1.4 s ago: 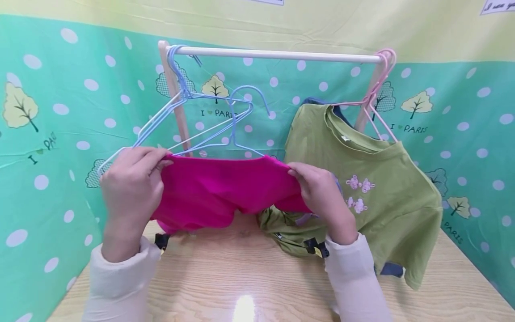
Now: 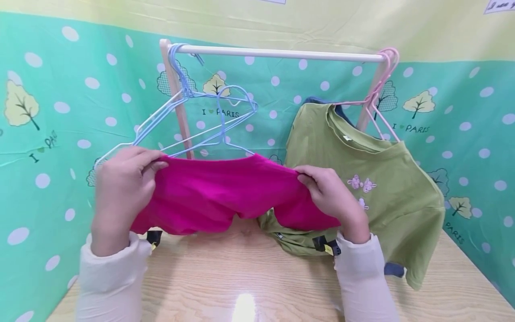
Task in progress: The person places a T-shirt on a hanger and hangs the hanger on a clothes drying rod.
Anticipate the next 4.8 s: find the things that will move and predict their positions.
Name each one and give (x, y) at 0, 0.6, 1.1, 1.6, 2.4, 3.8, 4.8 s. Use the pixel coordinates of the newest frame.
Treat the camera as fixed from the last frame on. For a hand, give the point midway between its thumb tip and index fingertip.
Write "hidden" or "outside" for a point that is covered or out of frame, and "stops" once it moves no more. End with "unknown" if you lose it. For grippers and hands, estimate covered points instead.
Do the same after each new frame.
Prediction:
magenta T-shirt: (225, 190) (227, 188) (237, 196) (238, 204) (237, 210) (253, 189) (291, 169)
light blue wire hanger: (223, 142) (239, 137) (257, 148) (266, 161) (262, 165) (272, 119) (332, 81)
left hand: (159, 156) (178, 158) (198, 166) (208, 178) (208, 190) (181, 183) (188, 167)
right hand: (292, 177) (282, 164) (258, 172) (260, 167) (249, 166) (264, 127) (321, 93)

